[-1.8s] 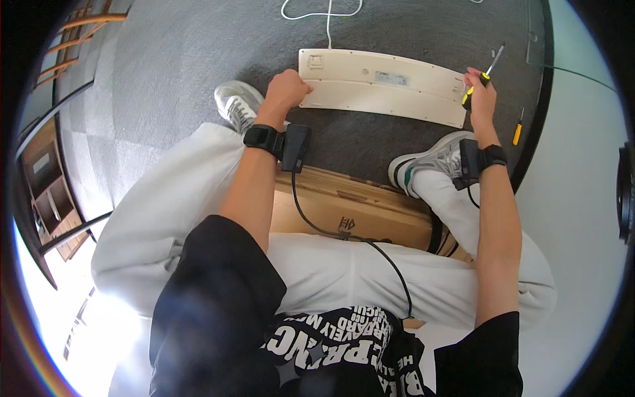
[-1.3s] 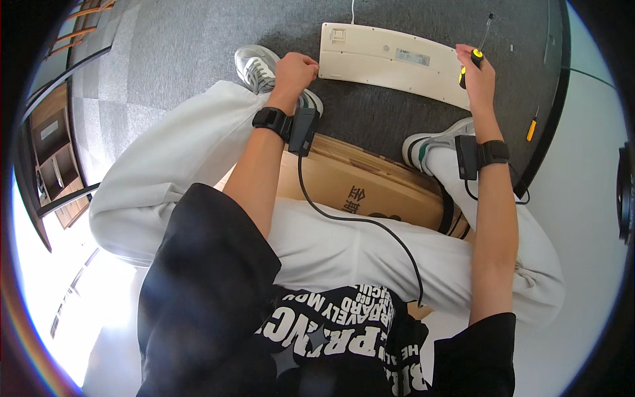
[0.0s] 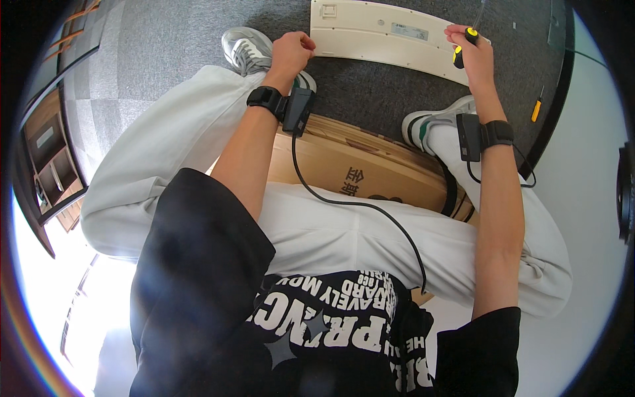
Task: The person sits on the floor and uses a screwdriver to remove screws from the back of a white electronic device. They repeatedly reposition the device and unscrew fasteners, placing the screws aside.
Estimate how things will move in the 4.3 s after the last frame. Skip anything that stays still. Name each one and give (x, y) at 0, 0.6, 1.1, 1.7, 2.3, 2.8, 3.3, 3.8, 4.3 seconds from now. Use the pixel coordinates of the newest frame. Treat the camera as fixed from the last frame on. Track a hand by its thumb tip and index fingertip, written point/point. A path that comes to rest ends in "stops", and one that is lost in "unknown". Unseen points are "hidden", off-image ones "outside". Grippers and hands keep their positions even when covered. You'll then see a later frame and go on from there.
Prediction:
white keyboard: (397, 35) (397, 35) (397, 35) (397, 35) (398, 34) (410, 48) (431, 68) (408, 90) (413, 92)
large black and yellow screwdriver: (471, 33) (468, 32) (451, 33) (437, 37) (411, 39) (390, 21) (392, 66) (487, 188) (472, 184)
left hand: (311, 52)/(310, 45) (310, 52)/(306, 45) (310, 53)/(307, 47) (316, 39)/(311, 43) (315, 36)/(317, 48) (326, 54)/(326, 68) (357, 88)/(353, 96) (353, 132)/(346, 137) (360, 134)/(355, 131)
right hand: (453, 34)/(447, 28) (450, 35)/(444, 28) (433, 38)/(428, 35) (422, 44)/(419, 43) (398, 47)/(400, 49) (379, 33)/(382, 31) (392, 83)/(395, 73) (488, 199)/(483, 164) (489, 200)/(471, 156)

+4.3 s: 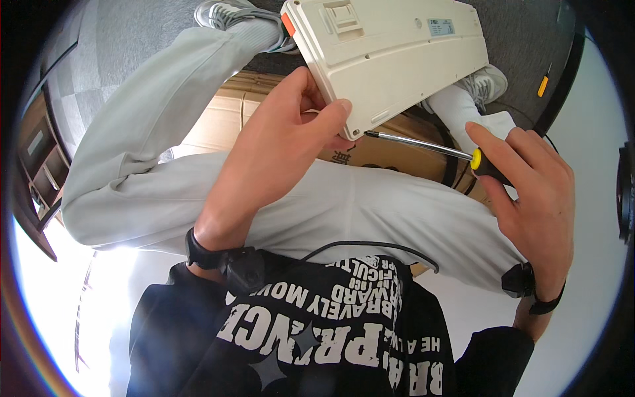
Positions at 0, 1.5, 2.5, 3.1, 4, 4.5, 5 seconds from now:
white keyboard: (409, 52) (411, 54) (411, 58) (414, 59) stops
large black and yellow screwdriver: (477, 160) (482, 167) (484, 168) (488, 169) (493, 170) (495, 167) (504, 164)
left hand: (345, 99)/(341, 96) (355, 103)/(345, 94) (357, 128)/(343, 99) (361, 130)/(347, 98) (356, 132)/(347, 102) (356, 132)/(346, 101) (362, 122)/(355, 103)
right hand: (495, 179)/(477, 128) (504, 182)/(481, 132) (508, 184)/(486, 132) (509, 185)/(488, 132) (513, 185)/(493, 134) (523, 180)/(498, 138) (539, 179)/(517, 144)

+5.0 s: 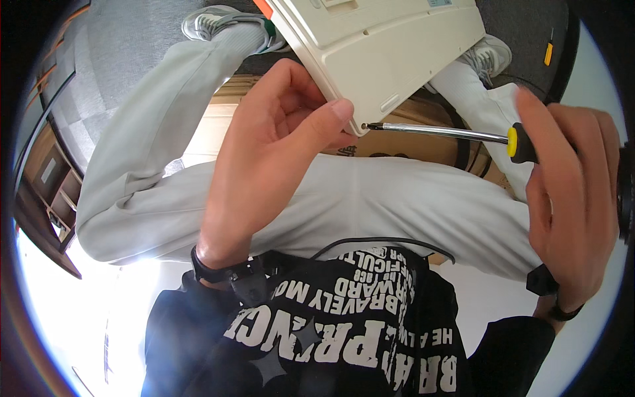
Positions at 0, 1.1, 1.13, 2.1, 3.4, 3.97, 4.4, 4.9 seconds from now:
white keyboard: (402, 35) (403, 28) (404, 29) (398, 27) (405, 20) (405, 26) stops
large black and yellow screwdriver: (513, 141) (508, 189) (508, 191) (475, 163) (473, 170) (473, 162) (475, 169) (482, 159)
left hand: (346, 111)/(339, 93) (361, 109)/(348, 103) (361, 110)/(348, 105) (349, 95)/(332, 85) (354, 93)/(330, 93) stops
right hand: (555, 155)/(525, 115) (553, 246)/(594, 210) (554, 247)/(598, 209) (532, 296)/(575, 191) (549, 261)/(586, 240) (517, 297)/(578, 148) (535, 271)/(580, 180) (543, 257)/(582, 170)

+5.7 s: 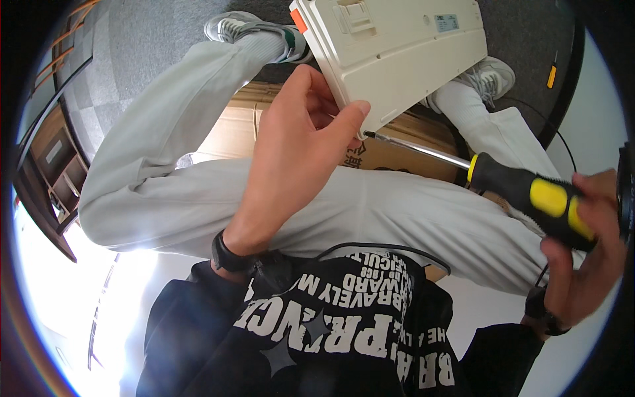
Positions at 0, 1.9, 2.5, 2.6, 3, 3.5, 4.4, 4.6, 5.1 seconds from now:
large black and yellow screwdriver: (473, 168) (462, 179) (461, 171) (457, 169) (438, 169) (451, 188) (485, 187) (483, 183) (471, 192)
left hand: (363, 104)/(340, 105) (357, 108)/(336, 107) (357, 102)/(336, 102) (357, 101)/(335, 102) (352, 106)/(330, 104) (355, 98)/(332, 96) (373, 55)/(373, 69) (365, 48)/(373, 50) (370, 58)/(373, 44)
right hand: (547, 250)/(575, 180) (495, 280)/(552, 198) (520, 287)/(567, 186) (524, 264)/(571, 206) (483, 259)/(531, 191) (513, 253)/(536, 221) (546, 236)/(542, 203) (539, 232)/(538, 190) (526, 243)/(516, 218)

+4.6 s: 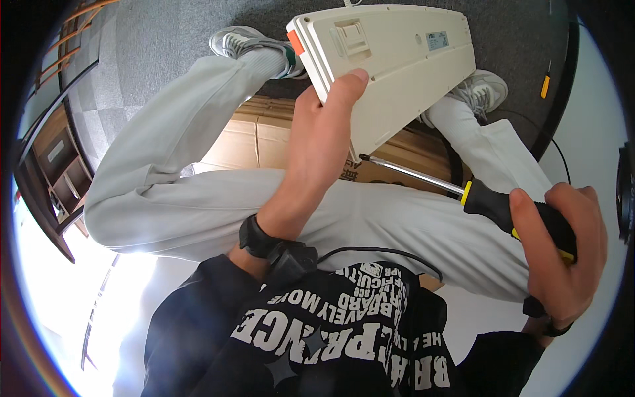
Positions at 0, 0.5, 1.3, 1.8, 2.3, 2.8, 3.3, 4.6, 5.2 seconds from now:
white keyboard: (402, 67) (405, 66) (408, 70) (409, 75) (399, 77) (409, 82) (406, 79) (403, 82) (393, 82)
large black and yellow screwdriver: (467, 195) (456, 203) (438, 222) (430, 225) (441, 227) (444, 224) (427, 232) (442, 233) (422, 221)
left hand: (359, 71)/(368, 70) (364, 80)/(368, 65) (365, 96)/(368, 73) (363, 101)/(366, 77) (359, 96)/(362, 68) (366, 106)/(368, 76) (361, 108)/(362, 74) (358, 106)/(355, 72) (350, 109)/(347, 77)
right hand: (525, 239)/(519, 199) (511, 249)/(497, 225) (483, 270)/(475, 240) (455, 282)/(470, 238) (487, 274)/(490, 267) (491, 250)/(490, 235) (454, 271)/(464, 243) (484, 272)/(471, 256) (469, 265)/(459, 228)

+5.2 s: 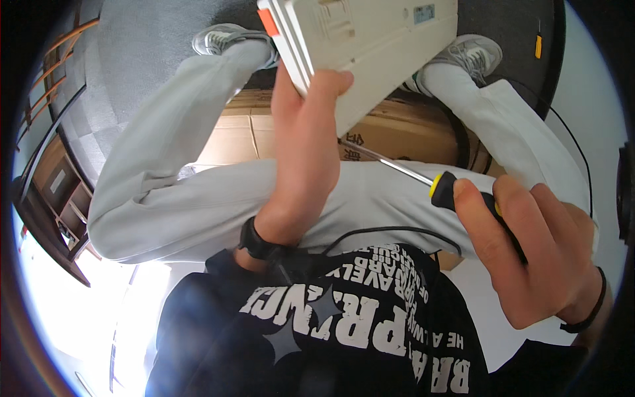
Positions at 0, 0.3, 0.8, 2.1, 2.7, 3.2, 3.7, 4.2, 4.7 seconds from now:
white keyboard: (382, 45) (381, 44) (388, 50) (457, 47) (445, 43) (454, 53) (435, 41) (443, 29) (438, 31)
large black and yellow screwdriver: (437, 187) (428, 189) (426, 191) (497, 216) (491, 224) (496, 225) (515, 216) (531, 208) (516, 211)
left hand: (340, 76)/(333, 48) (338, 76)/(329, 43) (340, 82)/(332, 46) (424, 8)/outside outside (406, 25)/outside outside outside (419, 16)/outside
right hand: (494, 231)/(480, 187) (479, 235)/(468, 193) (464, 243)/(462, 198) (520, 233)/(532, 221) (523, 245)/(529, 217) (512, 267)/(535, 224) (544, 234)/(559, 245) (560, 224)/(574, 205) (535, 238)/(552, 200)

